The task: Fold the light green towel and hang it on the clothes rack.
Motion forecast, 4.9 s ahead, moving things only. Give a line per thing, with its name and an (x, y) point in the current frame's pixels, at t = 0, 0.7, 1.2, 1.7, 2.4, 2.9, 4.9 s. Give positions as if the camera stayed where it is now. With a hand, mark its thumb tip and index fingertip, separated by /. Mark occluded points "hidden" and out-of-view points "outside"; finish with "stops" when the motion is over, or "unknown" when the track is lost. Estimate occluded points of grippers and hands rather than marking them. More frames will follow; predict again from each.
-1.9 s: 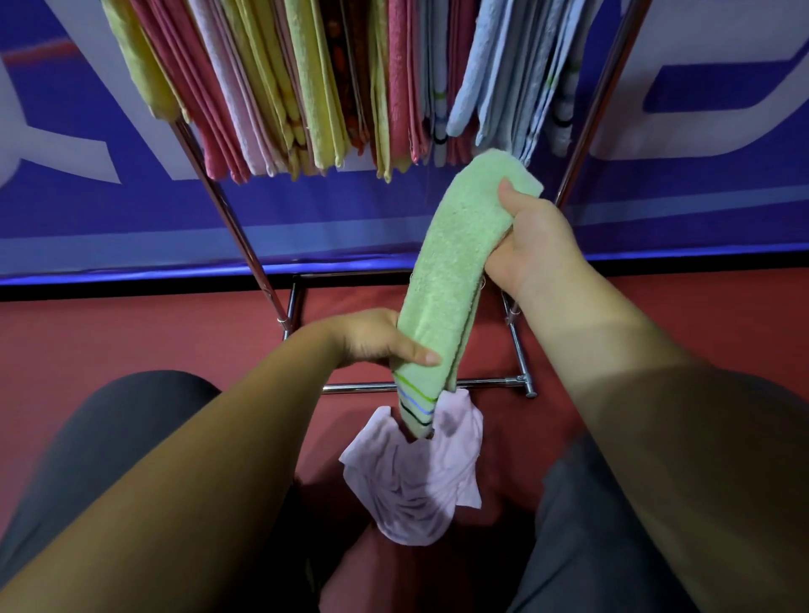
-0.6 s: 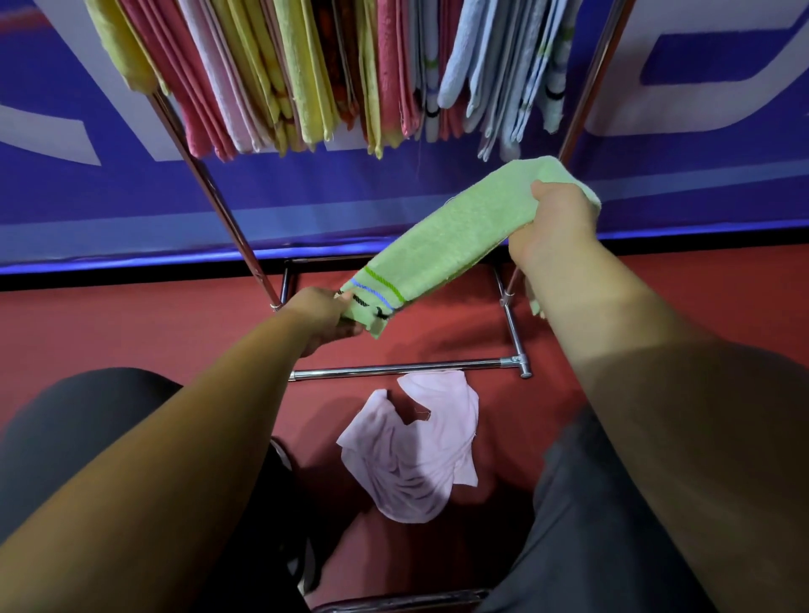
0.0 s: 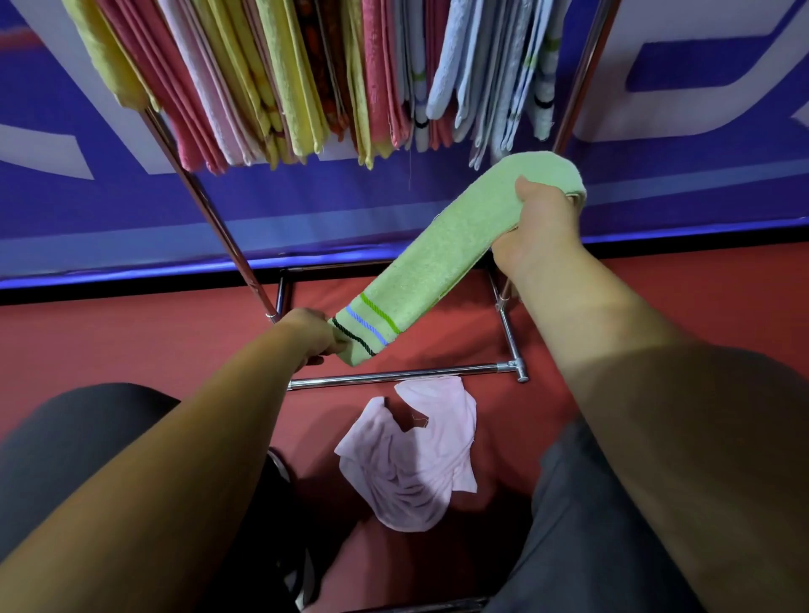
light green striped towel: (478, 221) (460, 220) (419, 228) (430, 211) (437, 265) (585, 92) outside
left hand: (347, 349)/(340, 341) (359, 361)/(346, 356) (446, 321)/(425, 301) (390, 243)/(393, 248) (439, 175)/(452, 150) outside outside
right hand: (517, 181)/(533, 174) (489, 190)/(500, 181) (408, 225)/(424, 210) (446, 238)/(444, 218) (471, 208)/(468, 211) outside outside

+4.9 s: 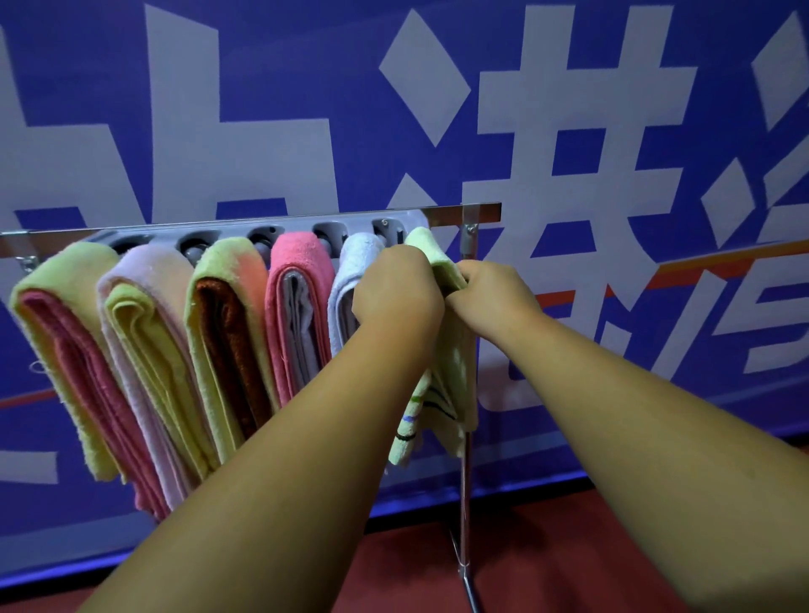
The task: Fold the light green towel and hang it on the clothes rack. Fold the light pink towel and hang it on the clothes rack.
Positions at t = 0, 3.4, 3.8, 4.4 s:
light green striped towel: (450, 348) hidden hidden (392, 464)
right hand: (451, 293)/(448, 298) outside outside outside

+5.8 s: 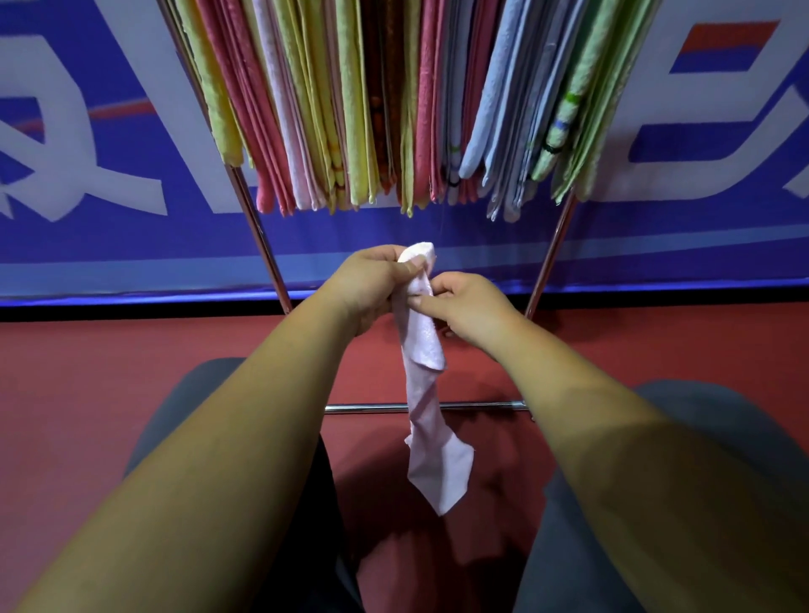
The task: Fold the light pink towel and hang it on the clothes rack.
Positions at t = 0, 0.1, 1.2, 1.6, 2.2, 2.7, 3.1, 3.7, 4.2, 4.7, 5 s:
light pink towel: (425, 373) (423, 371) (434, 360) (429, 388) (428, 402) (428, 405) (422, 399) (431, 388) (442, 350) (468, 283) (462, 201)
left hand: (420, 265)/(424, 271) (422, 263)/(421, 270) (368, 264)/(358, 282) (410, 304)/(417, 310) (423, 332)/(435, 320) (434, 336)/(439, 323) (425, 307)/(411, 287) (414, 312)/(425, 310) (403, 282)/(397, 283) (428, 69)/(438, 80) outside
right hand: (409, 298)/(424, 308) (408, 297)/(421, 308) (499, 276)/(511, 300) (446, 300)/(443, 300) (448, 313)/(444, 312) (450, 320)/(437, 318) (432, 327)/(422, 315) (448, 298)/(425, 291) (495, 262)/(473, 248) (602, 93)/(570, 73) outside

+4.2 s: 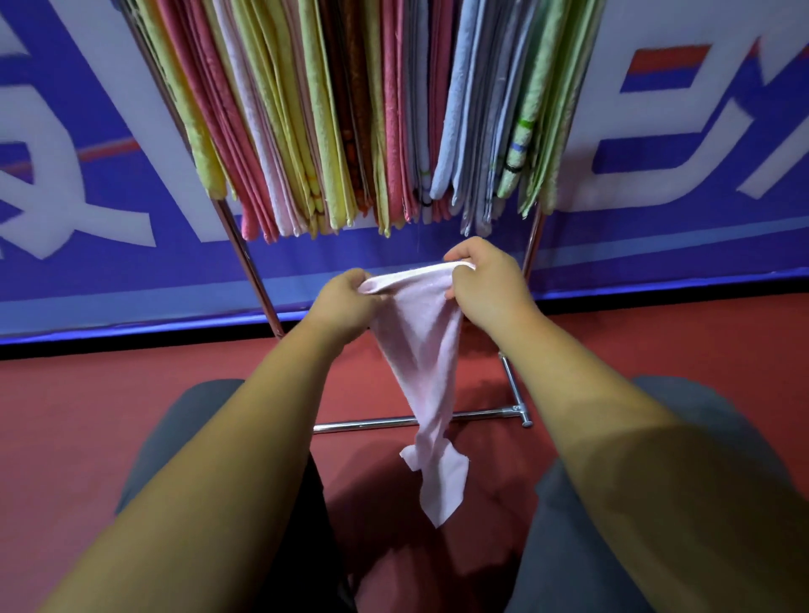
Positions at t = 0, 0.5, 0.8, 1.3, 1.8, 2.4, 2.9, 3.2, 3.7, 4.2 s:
light pink towel: (423, 360) (438, 297) (424, 224) (429, 223) (421, 268) (421, 340) (407, 333) (413, 315) (428, 295) (420, 295)
left hand: (384, 298)/(378, 299) (387, 111)/(397, 119) outside outside (360, 57)/(365, 77) (418, 244)/(433, 242) (411, 248)/(399, 241) (420, 245)/(415, 244) (439, 248)/(440, 251) (369, 205)/(381, 211)
right hand: (467, 275)/(446, 263) (542, 124)/(511, 109) outside outside (507, 79)/(496, 61) (423, 230)/(421, 233) (405, 239)/(410, 234) (431, 225)/(424, 214) (480, 182)/(449, 207) (419, 248)/(404, 258)

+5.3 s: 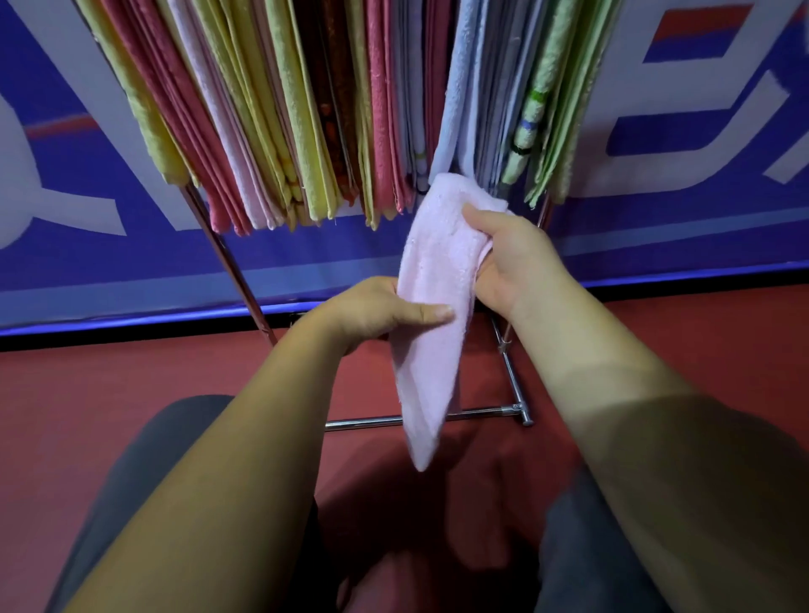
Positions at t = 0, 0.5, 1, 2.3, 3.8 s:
light pink towel: (436, 284) (446, 245) (444, 244) (442, 234) (442, 286)
left hand: (454, 318)/(443, 310) (438, 369)/(404, 357) (429, 364)/(415, 372) (471, 324)/(436, 321) (401, 210)/(415, 176)
right hand: (459, 217)/(456, 215) (481, 190)/(460, 201) (454, 195)/(472, 190) (457, 231)/(479, 198) (499, 250)/(494, 233)

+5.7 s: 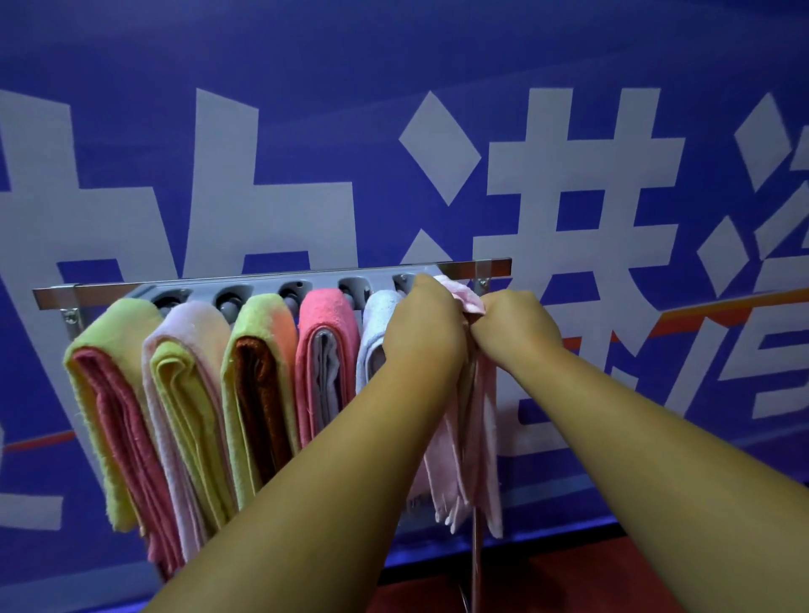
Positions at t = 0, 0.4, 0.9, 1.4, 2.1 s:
light pink towel: (465, 398) (467, 390) (439, 371) (427, 367) (437, 358)
left hand: (435, 295)/(443, 310) (423, 356)/(419, 327) (440, 406)/(430, 420) (406, 417)/(413, 412) (418, 431)/(405, 389)
right hand: (488, 316)/(485, 330) (484, 354)/(479, 369) (463, 414)/(472, 415) (427, 381)/(445, 354) (469, 379)/(458, 374)

